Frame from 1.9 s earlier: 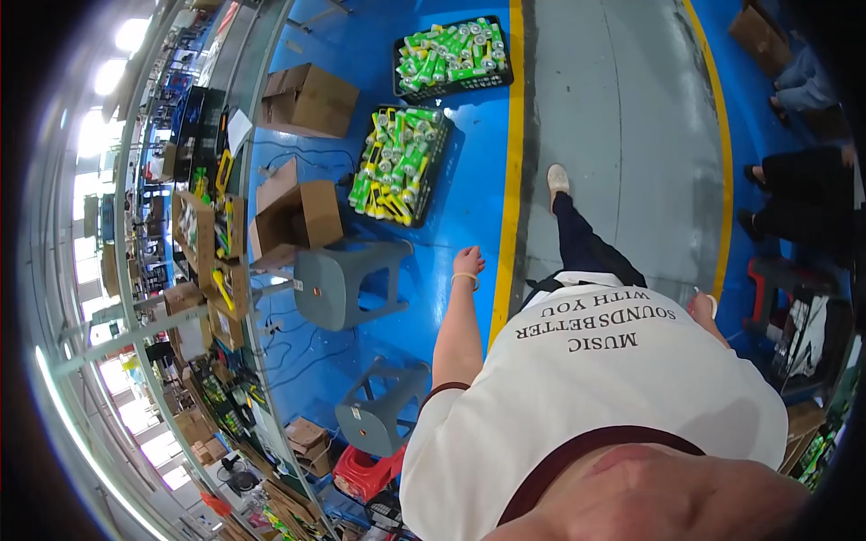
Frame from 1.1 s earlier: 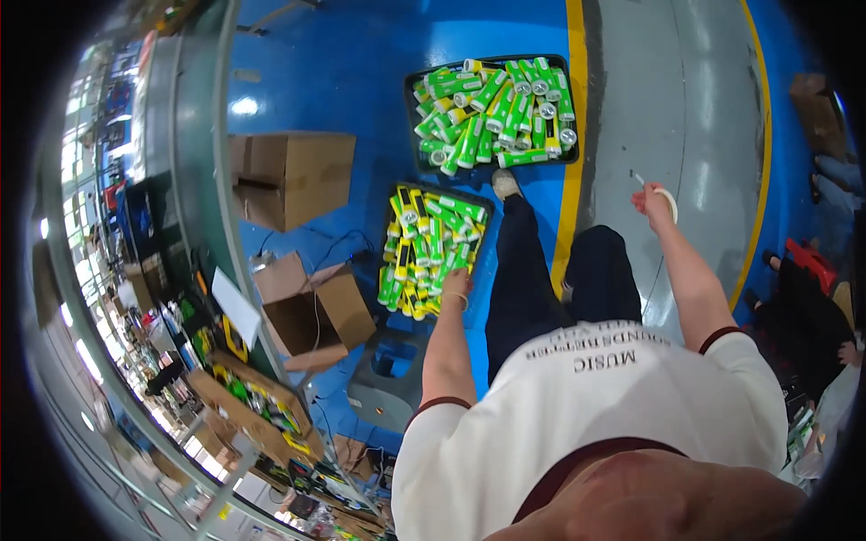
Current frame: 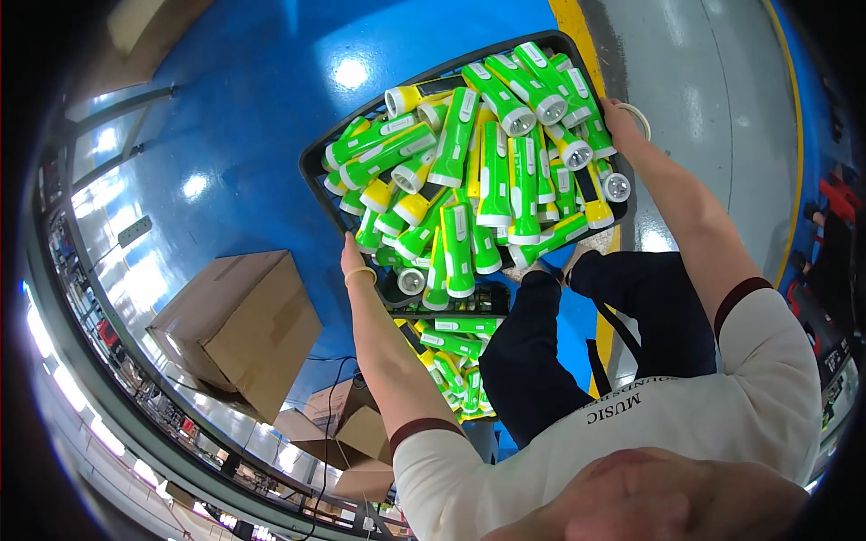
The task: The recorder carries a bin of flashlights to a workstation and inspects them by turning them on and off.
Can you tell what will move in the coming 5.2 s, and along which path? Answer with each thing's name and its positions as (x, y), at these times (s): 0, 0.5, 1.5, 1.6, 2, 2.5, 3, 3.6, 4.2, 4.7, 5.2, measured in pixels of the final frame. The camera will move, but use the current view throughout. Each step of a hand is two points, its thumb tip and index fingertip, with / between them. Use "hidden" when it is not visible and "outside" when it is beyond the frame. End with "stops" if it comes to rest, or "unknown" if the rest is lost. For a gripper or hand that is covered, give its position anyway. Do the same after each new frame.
black bin of flashlights: (467, 169) (459, 151) (548, 121) (597, 153) (666, 434) (653, 452) (649, 424) (614, 363) (706, 340) (742, 248) (730, 245)
roll of white tape: (635, 122) (641, 135) (650, 186) (674, 160) (692, 119) (729, 150) (710, 121) (688, 79) (777, 100) (757, 89) (735, 89)
left hand: (346, 232)/(360, 236) (347, 255)/(361, 253) (375, 85)/(379, 98) (383, 109)/(391, 121) (456, 331)/(467, 324) (477, 351)/(488, 345) (436, 318)/(452, 315) (351, 256)/(371, 255) (234, 208)/(277, 199) (215, 239)/(247, 237) (461, 427)/(472, 409)
right hand: (599, 97)/(597, 100) (609, 109)/(604, 112) (642, 156)/(634, 152) (656, 131)/(648, 128) (658, 105)/(651, 109) (703, 134)/(692, 132) (683, 100)/(674, 100) (658, 52)/(645, 56) (744, 50)/(724, 49) (731, 42)/(712, 36) (715, 65)/(711, 68)

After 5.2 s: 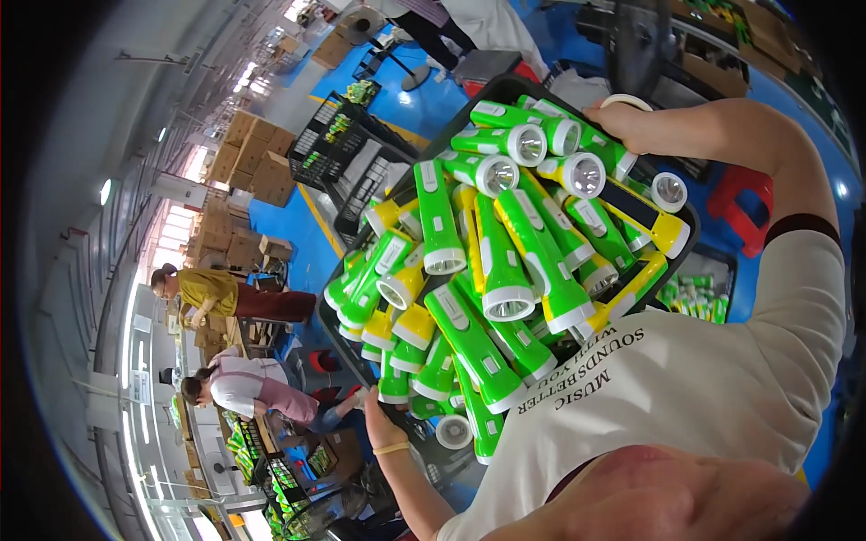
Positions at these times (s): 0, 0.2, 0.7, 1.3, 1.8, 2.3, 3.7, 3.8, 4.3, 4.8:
black bin of flashlights: (503, 264) (512, 268) (550, 279) (526, 349) (519, 351) (522, 318) (546, 285) (552, 284) (552, 281) (546, 276)
roll of white tape: (626, 105) (612, 98) (770, 262) hidden hidden (728, 276) (613, 116) (612, 117) (602, 124) hidden
left hand: (373, 387)/(385, 385) (384, 401)/(397, 397) (415, 302)/(427, 305) (427, 356)/(432, 360) (429, 358)/(435, 358) (428, 334)/(435, 335) (482, 360)/(491, 362) (487, 364)/(496, 365) (497, 360)/(511, 360) (496, 348)/(510, 350)
right hand: (581, 110)/(583, 117) (569, 107)/(572, 119) (745, 235)/(732, 234) (721, 344)/(712, 335) (712, 351)/(705, 341) (693, 247)/(688, 244) (586, 134)/(590, 141) (586, 137)/(591, 142) (580, 140)/(584, 143) (581, 130)/(585, 134)

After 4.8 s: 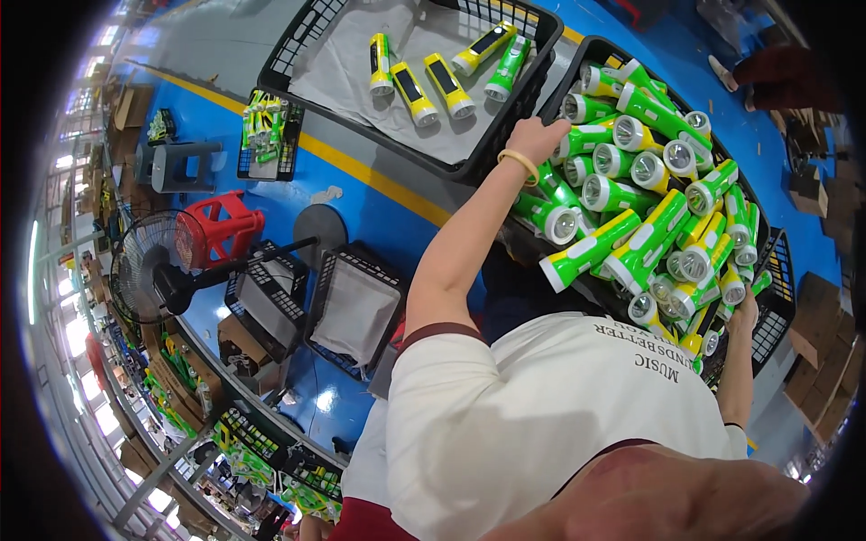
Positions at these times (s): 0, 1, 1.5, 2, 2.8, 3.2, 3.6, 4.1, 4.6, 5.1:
black bin of flashlights: (639, 196) (637, 200) (633, 200) (633, 196) (609, 160) (664, 167) (668, 179) (652, 189) stops
roll of white tape: hidden hidden hidden hidden hidden hidden hidden (756, 315) (711, 240) (718, 235)
green and yellow flashlight: (591, 250) (591, 250) (591, 250) (591, 250) (591, 250) (591, 250) (617, 205) (641, 180) (691, 165) (693, 146)
left hand: (566, 126)/(544, 134) (580, 123)/(557, 129) (561, 109)/(553, 122) (561, 134)/(541, 117) (513, 251)/(508, 192) (574, 196)/(593, 154) (579, 211)/(603, 177) (620, 172)/(618, 151) (656, 155)/(666, 159) (654, 158)/(663, 138)
right hand: (746, 281)/(739, 278) (744, 285)/(736, 284) (738, 281)/(728, 280) (739, 288)/(728, 288) (726, 169)/(722, 169) (749, 233)/(746, 238) (761, 253)/(751, 250) (757, 275)/(752, 265) (694, 201)/(682, 200) (689, 189)/(680, 195)

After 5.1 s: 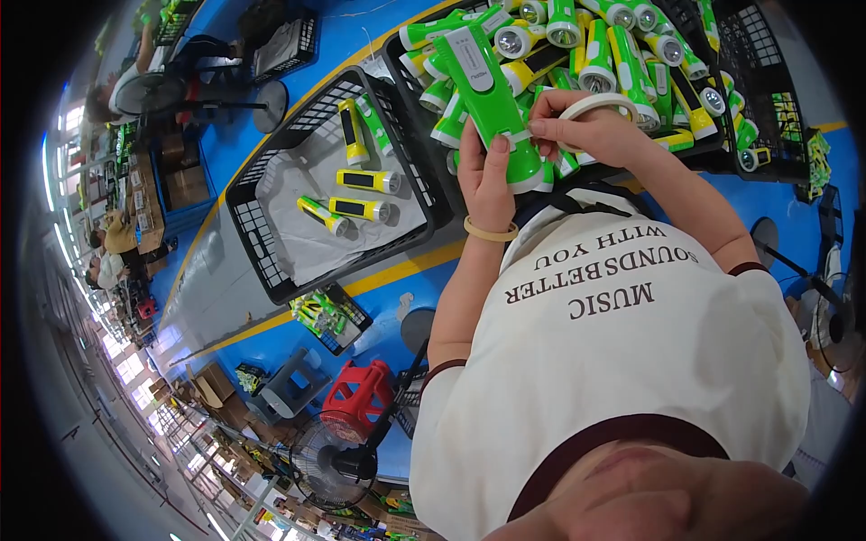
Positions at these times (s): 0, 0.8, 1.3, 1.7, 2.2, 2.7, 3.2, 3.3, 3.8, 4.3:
roll of white tape: (598, 114) (521, 145) (537, 131) (637, 152) (652, 177) (645, 172) (685, 184) (674, 163) (609, 142) (627, 113)
green and yellow flashlight: (490, 108) (432, 178) (364, 194) (359, 141) stops
green and yellow flashlight: (368, 180) (368, 180) (368, 181) (369, 182) (331, 162) (316, 173) stops
green and yellow flashlight: (361, 210) (361, 210) (361, 210) (361, 210) (361, 210) (323, 199) (331, 157) stops
green and yellow flashlight: (326, 218) (326, 218) (326, 218) (326, 218) (326, 218) (326, 218) (334, 236) (308, 197) (302, 192) (302, 192)
green and yellow flashlight: hidden (451, 64) (451, 64) (451, 64) (451, 64) (451, 64) (451, 64) (451, 64) (466, 45) (484, 69)
left hand: (493, 140)/(487, 108) (461, 189)/(450, 173) (371, 174)/(377, 169) (373, 172)/(346, 182) (339, 172)/(325, 160) (357, 204)/(341, 197) (347, 233)/(333, 239) (319, 202)/(311, 202) (461, 73)/(452, 59) (465, 98)/(486, 84)
right hand: (535, 126)/(540, 132) (475, 176)/(486, 166) (477, 134)/(490, 135) (586, 130)/(591, 136) (609, 148)/(613, 156) (592, 139)/(600, 151) (643, 140)/(647, 153) (632, 133)/(635, 140) (560, 129)/(563, 131) (565, 110)/(562, 113)

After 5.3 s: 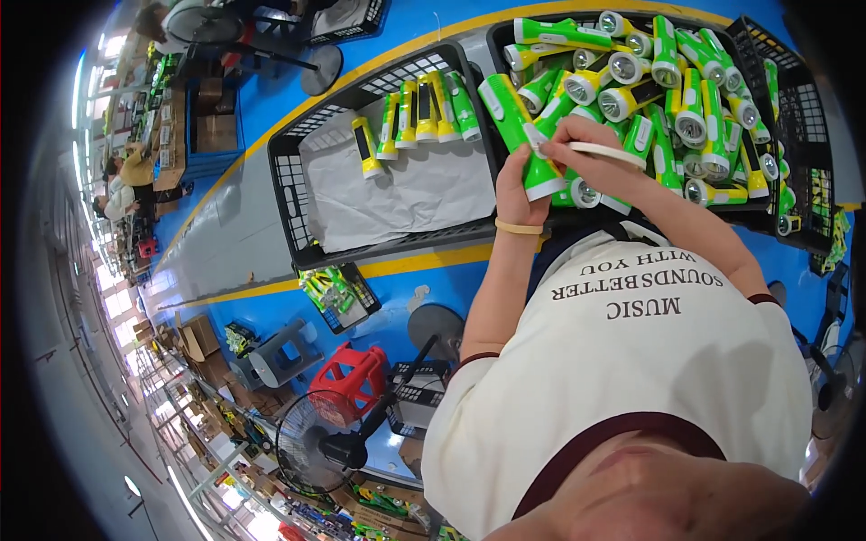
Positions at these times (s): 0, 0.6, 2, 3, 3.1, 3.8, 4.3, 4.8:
roll of white tape: (606, 154) (707, 152) (612, 139) (693, 172) (712, 180) (706, 155) (648, 156) (605, 156)
green and yellow flashlight: (521, 135) (425, 99) stops
green and yellow flashlight: (541, 88) (574, 70) (507, 129) (443, 91) (443, 91) hidden hidden hidden
green and yellow flashlight: (562, 34) (562, 34) (562, 34) (569, 28) (558, 28) (614, 95) (531, 129) (457, 161)
left hand: (523, 143)/(535, 140) (594, 75)/(570, 50) (508, 151)/(520, 127) (534, 30)/(532, 8) (537, 41)/(529, 25) (647, 170)/(606, 104) (549, 172)/(550, 138) (466, 158)/(476, 155)
right hand: (547, 152)/(563, 153) (664, 121)/(665, 140) (540, 142)/(565, 148) (644, 158)/(649, 160) (667, 160)/(668, 163) (646, 152)/(646, 151) (577, 161)/(587, 150) (549, 150)/(559, 150)

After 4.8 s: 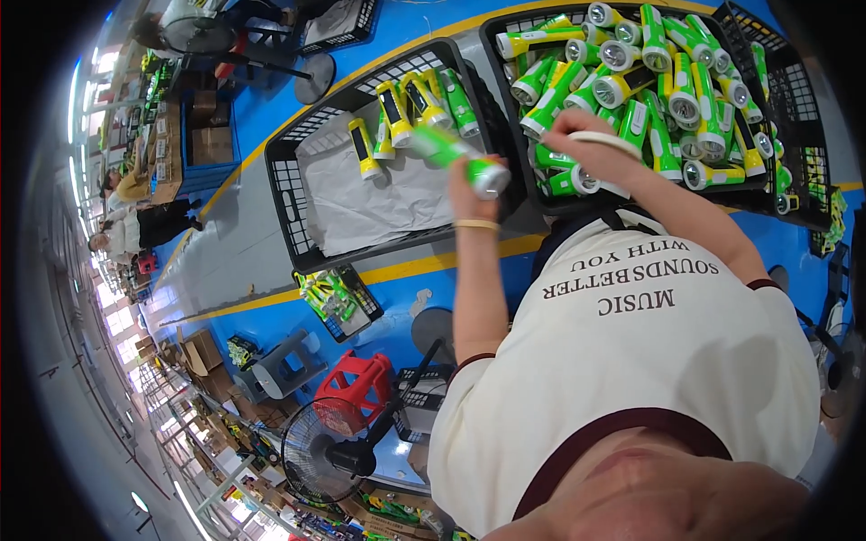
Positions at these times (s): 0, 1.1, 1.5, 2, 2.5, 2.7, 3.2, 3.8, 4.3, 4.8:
roll of white tape: (605, 143) (682, 136) (645, 148) (593, 154) (666, 149) (711, 162) (752, 182) (736, 180) (722, 181) (712, 139)
green and yellow flashlight: (457, 158) (483, 169) stops
green and yellow flashlight: hidden (612, 102) (569, 102) (517, 150) (422, 171) (440, 184) stops
green and yellow flashlight: hidden hidden hidden (572, 104) (572, 104) (572, 104) (619, 76) (618, 114) (600, 116) (607, 136)
left hand: (466, 156)/(476, 152) (594, 134)/(583, 116) (564, 142)/(547, 118) (525, 168)/(536, 159) (424, 185)/(402, 186) (574, 114)/(541, 89) (660, 101)/(599, 47) (643, 149)/(613, 79) (605, 123)/(604, 84) (597, 101)/(622, 105)
right hand: (549, 140)/(559, 140) (632, 131)/(632, 138) (586, 141)/(610, 137) (544, 167)/(555, 164) (618, 144)/(629, 149) (670, 146)/(673, 150) (720, 158)/(719, 162) (695, 165)/(697, 165) (680, 167)/(683, 167) (667, 125)/(663, 131)

